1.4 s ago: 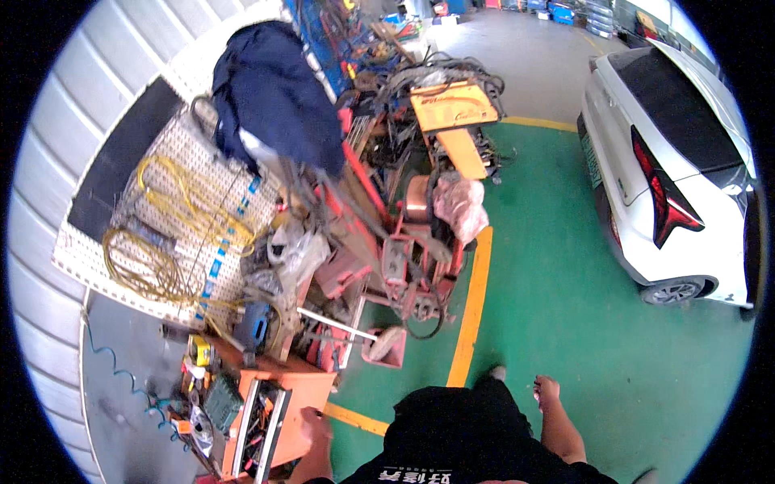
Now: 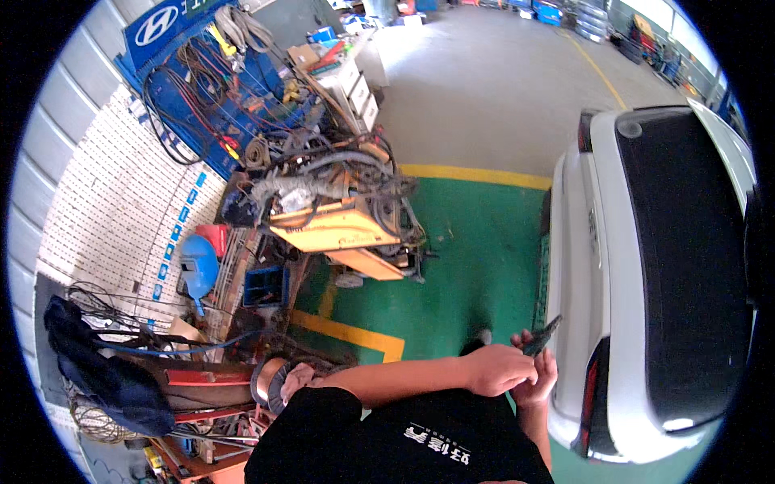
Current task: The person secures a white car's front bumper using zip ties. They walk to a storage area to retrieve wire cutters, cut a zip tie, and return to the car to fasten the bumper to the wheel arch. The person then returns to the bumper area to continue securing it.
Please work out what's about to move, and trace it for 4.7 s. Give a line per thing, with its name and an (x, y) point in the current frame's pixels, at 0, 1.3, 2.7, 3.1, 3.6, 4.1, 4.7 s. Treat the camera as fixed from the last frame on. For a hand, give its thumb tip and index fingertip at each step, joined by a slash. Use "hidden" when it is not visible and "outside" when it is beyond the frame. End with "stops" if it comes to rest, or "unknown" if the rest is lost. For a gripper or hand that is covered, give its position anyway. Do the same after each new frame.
pliers with dark green handles: (541, 338) (486, 47) outside outside outside outside outside
left hand: (525, 379)/(528, 375) (486, 52)/(489, 52) outside outside outside outside outside
right hand: (550, 346)/(529, 332) (495, 51)/(483, 56) outside/(425, 3) outside outside outside outside

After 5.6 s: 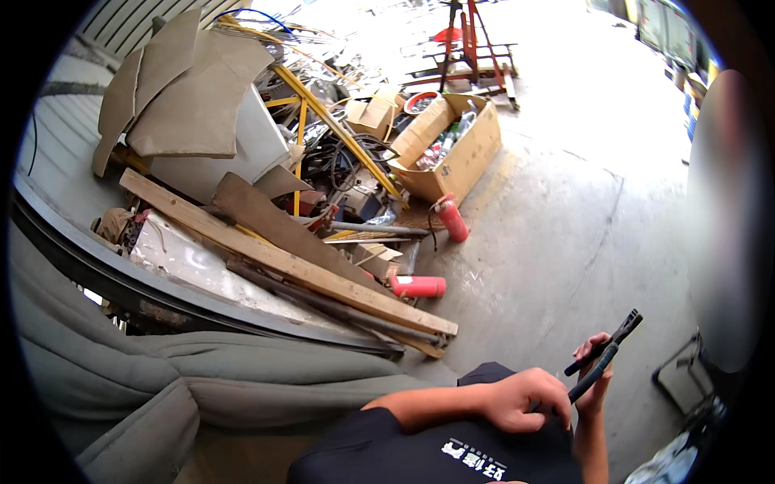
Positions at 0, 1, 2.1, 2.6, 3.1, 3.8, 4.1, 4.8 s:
pliers with dark green handles: (607, 350) (487, 71) (445, 73) (428, 63) (410, 48) (346, 17) (310, 17) (296, 17)
left hand: (543, 412)/(559, 421) (500, 90)/(503, 85) (307, 12)/(297, 10) (275, 14)/(277, 19) (312, 20)/(316, 20) (322, 17)/(331, 15) (322, 15)/(333, 16) (329, 10)/(339, 12)
right hand: (614, 370)/(593, 334) (488, 77)/(484, 80) (439, 72)/(437, 73) (429, 63)/(424, 68) (420, 48)/(409, 52) (360, 19)/(352, 22) (323, 17)/(314, 22) (308, 18)/(297, 24)

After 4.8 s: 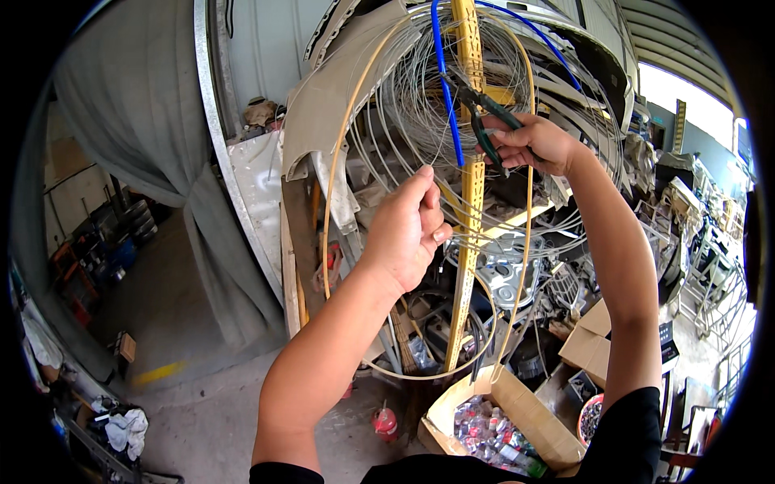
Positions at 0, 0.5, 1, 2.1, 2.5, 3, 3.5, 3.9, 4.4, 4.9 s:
pliers with dark green handles: (480, 106) (482, 107) (482, 106) (502, 127) (399, 306) (276, 411) (228, 363) (190, 314) (208, 273) (237, 236)
piece of thin metal wire: (436, 150) (439, 146) (437, 146) (358, 246) (234, 346) (158, 411) hidden hidden hidden hidden
left hand: (425, 169)/(426, 201) (424, 168)/(427, 199) (422, 167)/(424, 201) (336, 266)/(332, 302) (237, 365)/(243, 363) (169, 418)/(174, 416) (176, 433)/(179, 435) (203, 435)/(205, 437) (171, 338)/(172, 340) (189, 268)/(191, 268)
right hand: (498, 135)/(483, 124) (498, 135)/(484, 124) (497, 129)/(489, 125) (507, 136)/(494, 145) (394, 343)/(389, 325) (273, 419)/(279, 422) (226, 370)/(231, 374) (189, 319)/(191, 321) (204, 276)/(207, 277) (231, 238)/(235, 240)

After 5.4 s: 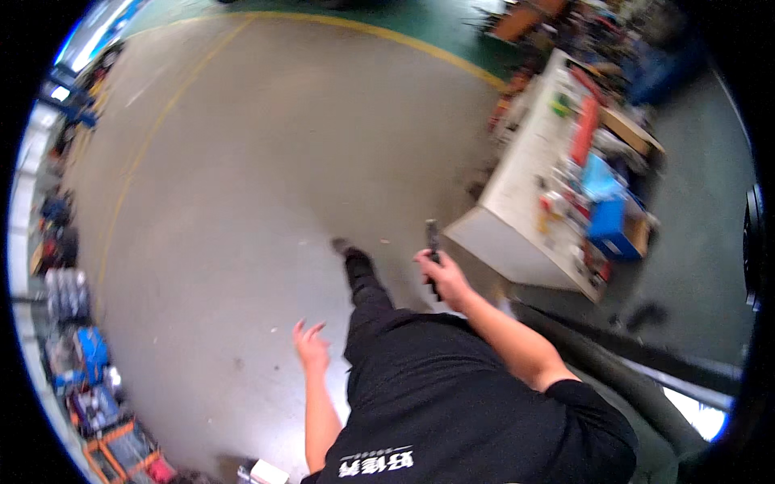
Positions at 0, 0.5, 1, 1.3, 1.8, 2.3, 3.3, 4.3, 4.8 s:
pliers with dark green handles: (432, 249) (300, 87) (233, 37) (198, 35) (182, 20) (184, 13) outside outside outside
piece of thin metal wire: hidden (255, 132) (208, 66) (180, 61) (166, 42) (167, 29) (188, 2) outside outside
left hand: (315, 334)/(308, 323) (256, 143)/(267, 125) (202, 74)/(205, 72) (175, 68)/(174, 74) (162, 48)/(158, 57) (161, 33)/(157, 38) (180, 8)/(179, 8) outside outside
right hand: (420, 264)/(420, 261) (284, 93)/(286, 94) (225, 41)/(227, 41) (192, 41)/(194, 41) (179, 23)/(180, 24) (182, 14)/(182, 15) outside outside outside

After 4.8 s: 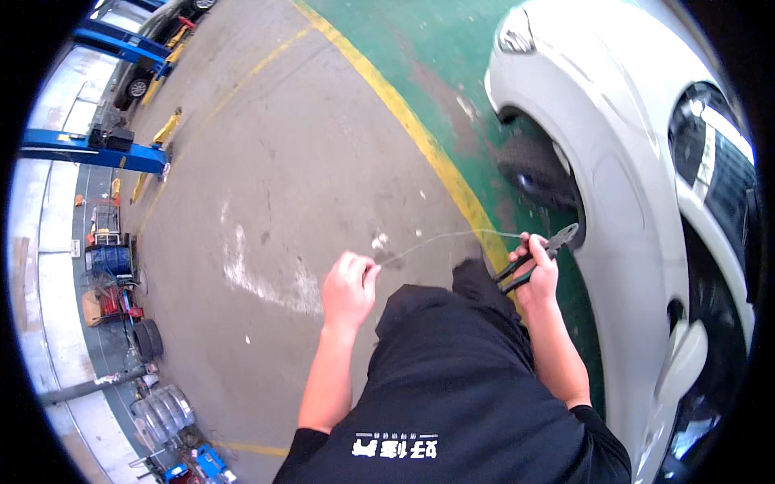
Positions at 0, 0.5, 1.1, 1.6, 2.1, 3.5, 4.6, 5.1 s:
pliers with dark green handles: (544, 252) (454, 33) outside outside outside outside outside outside
piece of thin metal wire: (442, 236) (401, 43) outside outside outside outside outside outside
left hand: (376, 263)/(370, 263) (379, 55)/(375, 55) outside outside outside outside outside outside
right hand: (534, 238)/(533, 237) (442, 33)/(441, 36) outside outside outside outside outside outside

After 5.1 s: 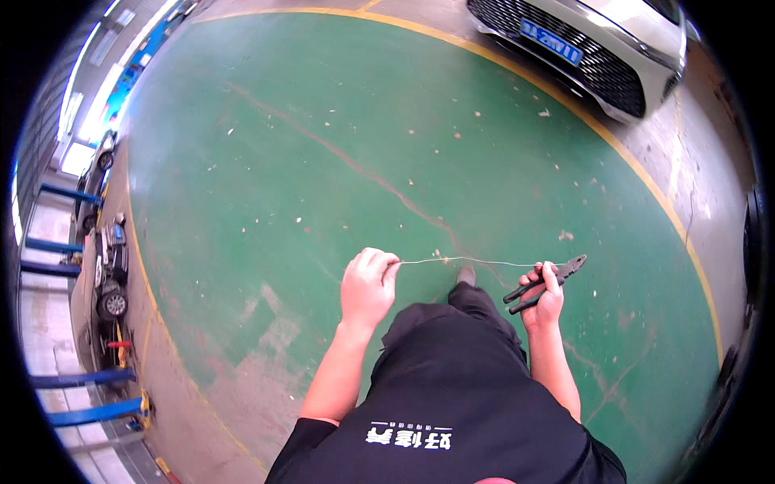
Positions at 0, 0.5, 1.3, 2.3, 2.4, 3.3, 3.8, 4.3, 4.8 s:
pliers with dark green handles: (551, 280) (494, 71) outside outside outside outside outside outside outside
piece of thin metal wire: (458, 258) (427, 79) outside outside outside outside outside outside outside
left hand: (398, 265)/(397, 261) (404, 83)/(406, 79) outside outside outside outside outside outside outside
right hand: (549, 267)/(550, 267) (487, 65)/(489, 67) outside outside outside outside outside outside outside

